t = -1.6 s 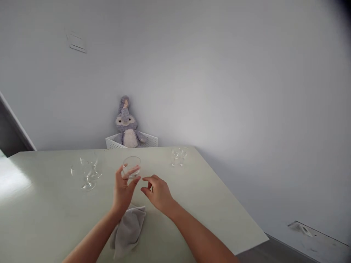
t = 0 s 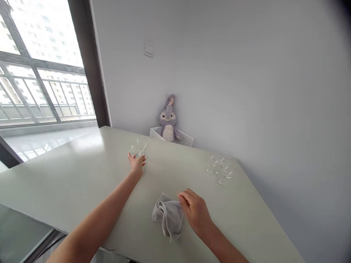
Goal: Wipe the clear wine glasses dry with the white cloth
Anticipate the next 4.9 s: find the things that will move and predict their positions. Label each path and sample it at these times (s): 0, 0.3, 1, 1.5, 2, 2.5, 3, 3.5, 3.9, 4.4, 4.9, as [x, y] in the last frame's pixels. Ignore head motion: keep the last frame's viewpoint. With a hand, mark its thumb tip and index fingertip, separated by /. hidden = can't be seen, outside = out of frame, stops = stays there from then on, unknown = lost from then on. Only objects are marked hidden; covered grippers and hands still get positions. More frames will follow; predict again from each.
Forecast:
white cloth: [168, 216] [166, 215] [188, 214] [193, 194] [181, 193] [196, 209] [197, 221] [196, 225] [198, 218] [217, 203] [199, 183]
clear wine glass: [136, 153] [137, 152] [149, 156] [172, 169] [179, 182] [187, 202] [197, 201] [196, 202] [191, 215] [184, 193] [191, 187]
left hand: [144, 155]/[130, 153] [144, 156]/[137, 153] [155, 161]/[150, 154] [165, 173]/[167, 165] [171, 180]/[180, 174] [185, 204]/[177, 209] [184, 199]/[193, 192] [182, 200]/[191, 197] [186, 219]/[176, 218] [181, 197]/[177, 201] [185, 192]/[187, 180]
right hand: [180, 194]/[177, 201] [171, 208]/[161, 198] [166, 231]/[167, 219] [200, 172]/[194, 172] [178, 188]/[176, 190] [196, 223]/[199, 225] [198, 215]/[196, 221] [203, 207]/[194, 211] [204, 226]/[195, 228] [208, 231]/[206, 205] [205, 178]/[198, 181]

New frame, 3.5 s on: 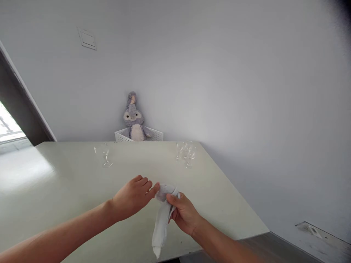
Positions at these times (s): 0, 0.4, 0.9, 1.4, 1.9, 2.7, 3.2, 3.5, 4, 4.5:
white cloth: [163, 212] [166, 205] [179, 184] [164, 173] [158, 175] [153, 182] [143, 200] [143, 207] stops
clear wine glass: [163, 191] [155, 205] [152, 187] [158, 180] [155, 169] [143, 169] [133, 166] [156, 181] [183, 156] [184, 156]
left hand: [151, 195]/[160, 188] [154, 211]/[145, 214] [151, 192]/[149, 198] [154, 186]/[156, 175] [153, 174]/[156, 168] [150, 172]/[143, 163] [143, 168]/[132, 158] [161, 187]/[154, 169] [153, 177]/[152, 170] [146, 173]/[148, 168]
right hand: [169, 193]/[164, 200] [174, 209]/[166, 215] [175, 212]/[172, 190] [170, 167]/[166, 172] [158, 174]/[154, 173] [154, 177]/[151, 175] [151, 182]/[151, 185] [152, 182]/[150, 182] [179, 164]/[178, 166] [182, 164]/[183, 163]

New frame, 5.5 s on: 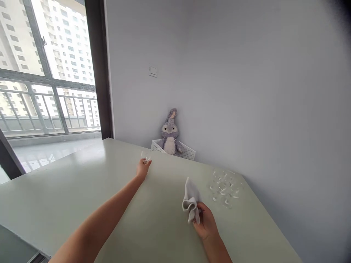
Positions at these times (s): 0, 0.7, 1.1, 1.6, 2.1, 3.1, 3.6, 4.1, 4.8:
white cloth: [191, 201] [201, 204] [179, 205] [181, 207] [181, 216] [195, 249] [202, 261] [213, 225] [187, 211]
clear wine glass: [146, 159] [171, 180] [175, 194] [180, 198] [182, 201] [194, 231] [199, 238] [179, 214] [183, 210]
left hand: [151, 160]/[147, 160] [169, 188]/[164, 175] [173, 198]/[174, 184] [175, 205]/[181, 192] [175, 200]/[182, 192] [180, 229]/[183, 219] [184, 233]/[188, 223] [172, 217]/[173, 219] [174, 209]/[179, 200]
right hand: [193, 204]/[197, 204] [205, 197]/[206, 191] [181, 207]/[177, 196] [179, 205]/[176, 208] [188, 199]/[184, 207] [194, 231]/[190, 233] [198, 242]/[196, 245] [218, 235]/[211, 229] [194, 192]/[187, 193]

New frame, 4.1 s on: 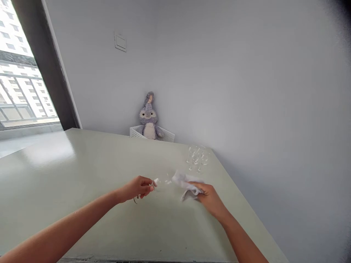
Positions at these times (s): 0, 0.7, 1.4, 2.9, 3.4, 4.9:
white cloth: [187, 185] [166, 178] [161, 178] [160, 182] [150, 198] [155, 201]
clear wine glass: [159, 183] [163, 178] [164, 165] [147, 163] [140, 161] [203, 169]
left hand: [154, 189]/[155, 191] [156, 182]/[160, 174] [161, 164]/[164, 162] [149, 161]/[148, 158] [149, 165]/[136, 153] [156, 171]/[157, 166]
right hand: [191, 192]/[186, 190] [172, 164]/[166, 167] [165, 167]/[160, 171] [163, 176]/[161, 179] [160, 179]/[154, 193] [202, 179]/[202, 179]

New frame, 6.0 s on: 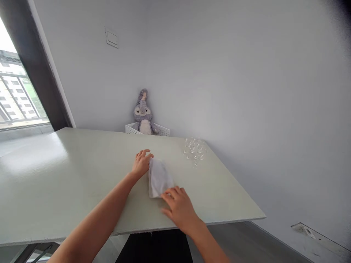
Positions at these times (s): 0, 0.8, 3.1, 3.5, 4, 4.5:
white cloth: [160, 178] [155, 178] [166, 203] [159, 206] stops
clear wine glass: [197, 156] [197, 156] [197, 156] [198, 156] [181, 158] [164, 158]
left hand: [145, 160]/[153, 158] [149, 162]/[155, 160] [175, 209]/[184, 196] [172, 191]/[174, 196] [167, 170]/[167, 163] [166, 165]/[166, 164]
right hand: [165, 203]/[162, 196] [170, 205]/[167, 209] unknown

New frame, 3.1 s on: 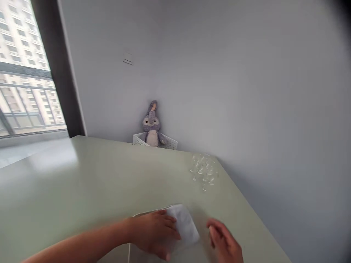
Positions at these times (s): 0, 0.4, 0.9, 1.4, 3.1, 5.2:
white cloth: [167, 234] [158, 234] stops
clear wine glass: [212, 175] [212, 175] [212, 175] [212, 175] [212, 175] [117, 158]
clear wine glass: [197, 172] [197, 172] [197, 172] [193, 171] [117, 155] [117, 155]
clear wine glass: [207, 179] [208, 180] [187, 180] [167, 178] [102, 154] [102, 154]
clear wine glass: [194, 163] [194, 163] [194, 163] [194, 163] [195, 163] [96, 162]
left hand: outside/[185, 242] [169, 234]/[172, 241] [168, 194]/[170, 185] [168, 188]/[168, 186] [96, 159]/[88, 155] [100, 167]/[102, 166]

